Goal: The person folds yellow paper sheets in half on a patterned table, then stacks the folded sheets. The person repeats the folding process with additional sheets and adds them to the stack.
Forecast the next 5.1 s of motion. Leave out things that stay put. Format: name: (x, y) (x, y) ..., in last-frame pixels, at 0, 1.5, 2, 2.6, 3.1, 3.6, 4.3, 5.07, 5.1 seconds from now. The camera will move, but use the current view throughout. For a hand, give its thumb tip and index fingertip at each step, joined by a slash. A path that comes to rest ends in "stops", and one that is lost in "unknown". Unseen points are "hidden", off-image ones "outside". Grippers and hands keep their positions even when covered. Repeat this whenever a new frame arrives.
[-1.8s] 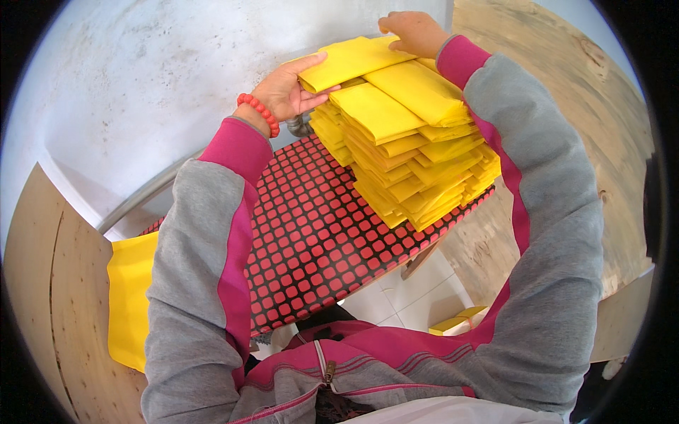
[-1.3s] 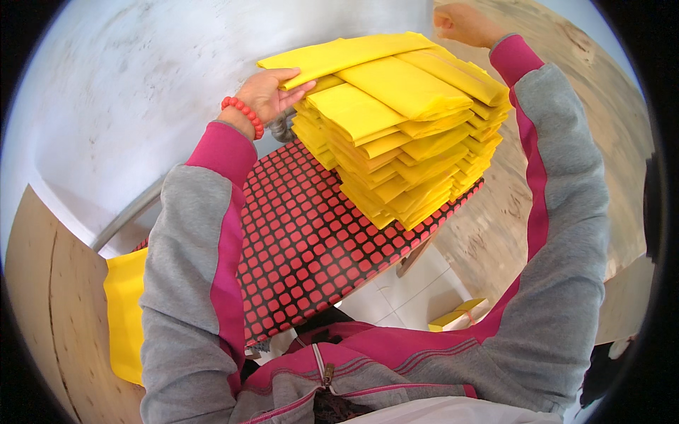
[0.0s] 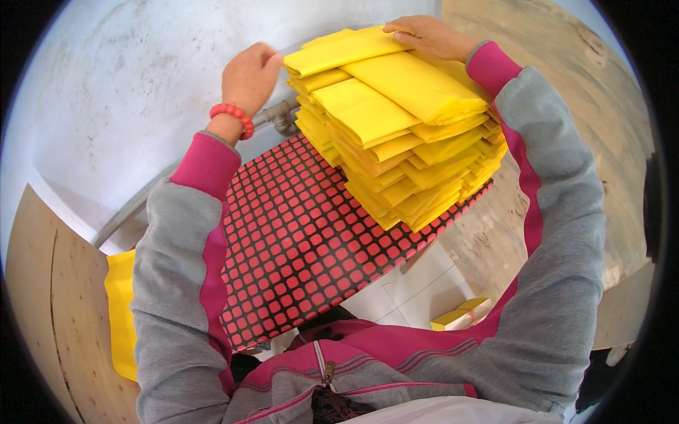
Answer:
unfolded yellow paper sheets: (120, 313) (120, 313) (120, 313) (120, 313) (120, 313) (120, 313) (142, 360) (135, 357) (135, 358)
left hand: (291, 57)/(280, 61) (280, 238)/(269, 202) (227, 396)/(232, 386) (217, 403)/(217, 398) (156, 399)/(153, 389) (149, 380)/(148, 368) (157, 385)/(152, 373) (156, 378)/(156, 379) (155, 378)/(155, 379)
right hand: (392, 37)/(385, 31) (360, 253)/(343, 241) (286, 359)/(287, 357) (273, 323)/(274, 318) (272, 367)/(267, 364) (176, 380)/(162, 380) (168, 377)/(164, 375) stops

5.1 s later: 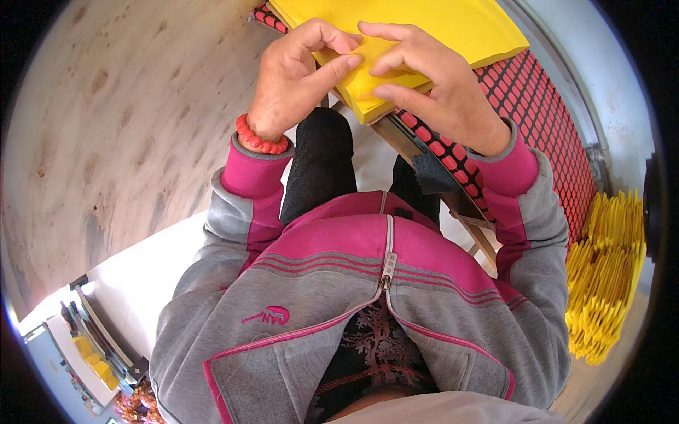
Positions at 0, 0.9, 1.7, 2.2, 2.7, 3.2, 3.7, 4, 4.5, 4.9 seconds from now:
unfolded yellow paper sheets: (398, 17) (387, 9) (390, 4) (404, 15) (418, 14) (409, 15) (400, 21) (406, 23) stops
left hand: (353, 58)/(348, 57) (352, 77)/(351, 66) (356, 51)/(347, 42) (342, 61)/(360, 63) (340, 55)/(356, 55) (344, 59)/(358, 58) stops
right hand: (384, 87)/(389, 74) (388, 74)/(397, 67) (396, 216)/(398, 205) (424, 189)/(426, 176) (427, 185)/(432, 181) (424, 187)/(431, 180) (441, 180)/(443, 175) (438, 175)/(443, 166) (435, 180)/(441, 174) (434, 183)/(441, 179)

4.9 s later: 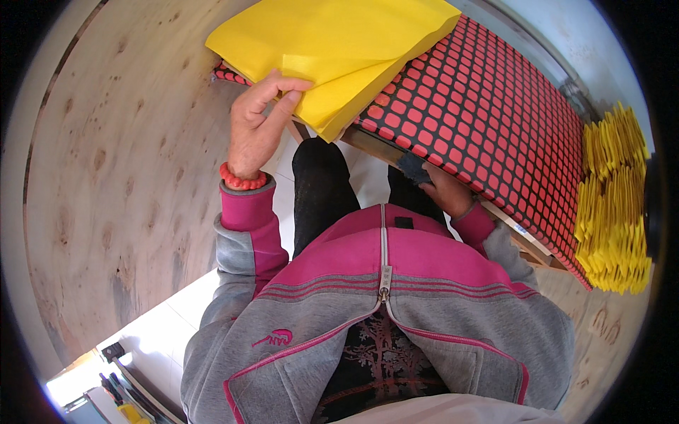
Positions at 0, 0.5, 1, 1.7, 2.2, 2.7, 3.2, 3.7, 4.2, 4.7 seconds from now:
unfolded yellow paper sheets: (331, 40) (327, 44) (310, 31) (328, 33) (322, 34) (320, 43) (316, 40) (318, 45) (312, 48) (313, 48)
left hand: (295, 94)/(306, 88) (296, 93)/(309, 88) (319, 96)/(325, 88) (320, 98)/(330, 91) (292, 94)/(308, 90) (294, 105)/(303, 94) (295, 88)/(289, 84) (283, 93)/(284, 91) (295, 87)/(286, 81) (291, 106)/(299, 95)
right hand: (423, 177)/(428, 171) (386, 177)/(392, 165) (360, 159)/(351, 142) (366, 139)/(364, 130) (343, 120)/(334, 98) (340, 99)/(340, 92) (339, 101)/(341, 90) (339, 97)/(342, 89) (341, 99)/(341, 85) (339, 100)/(345, 92)

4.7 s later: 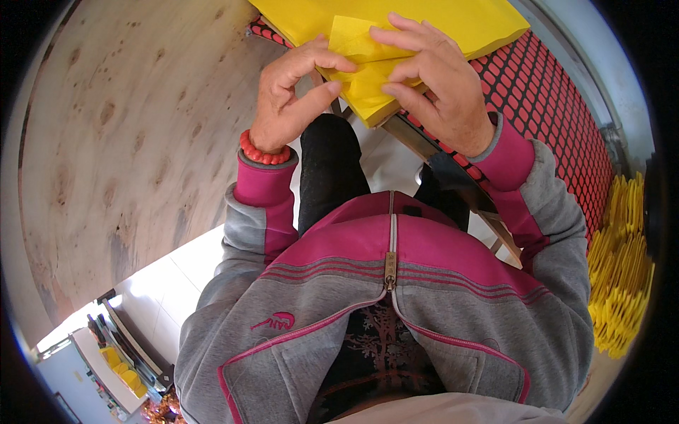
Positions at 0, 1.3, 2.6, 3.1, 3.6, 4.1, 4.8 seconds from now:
unfolded yellow paper sheets: (373, 21) (377, 17) (388, 50) (390, 27) (386, 18) (385, 16) (392, 23)
left hand: (335, 79)/(347, 70) (352, 88)/(345, 70) (333, 62)/(336, 50) (349, 66)/(345, 60) (350, 73)/(346, 65) (348, 70)/(342, 63) (332, 49)/(331, 48)
right hand: (392, 85)/(401, 79) (391, 82)/(400, 76) (424, 180)/(420, 168) (456, 180)/(457, 172) (455, 180)/(459, 170) (448, 190)/(454, 176) (410, 110)/(408, 92)

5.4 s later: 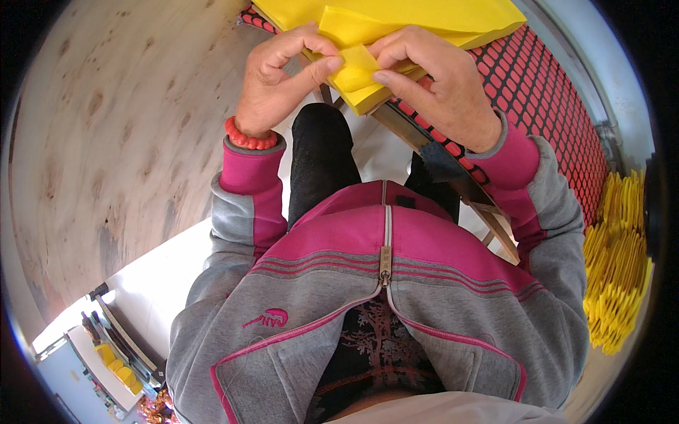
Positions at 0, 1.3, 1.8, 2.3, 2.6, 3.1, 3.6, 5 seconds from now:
left hand: (334, 61)/(334, 55) (327, 52)/(329, 44) (333, 51)/(328, 43) (327, 70)/(336, 57) (323, 70)/(337, 58) (324, 59)/(335, 54) (331, 59)/(332, 57) (344, 62)/(335, 52)

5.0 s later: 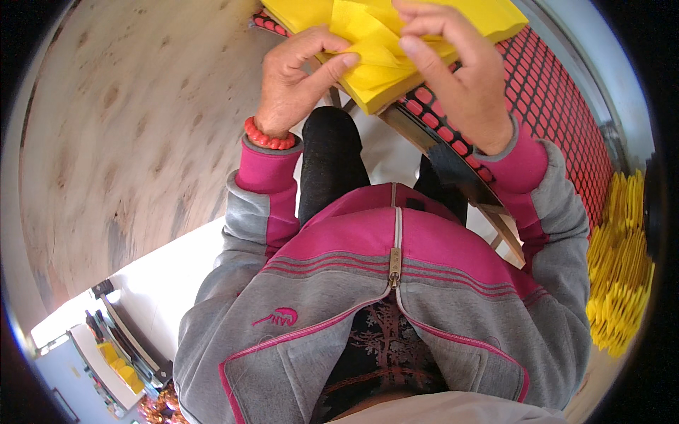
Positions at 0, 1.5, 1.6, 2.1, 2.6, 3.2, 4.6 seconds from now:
left hand: (355, 63)/(346, 54) (331, 47)/(354, 46) (331, 52)/(355, 48) (340, 58)/(349, 52) (343, 48)/(343, 45) (338, 47)/(334, 39) (350, 60)/(347, 56)
right hand: (402, 48)/(411, 32) (425, 120)/(422, 101) (396, 88)/(390, 69) (387, 69)/(395, 58) (390, 73)/(395, 59) (397, 84)/(395, 70) (390, 80)/(391, 65)

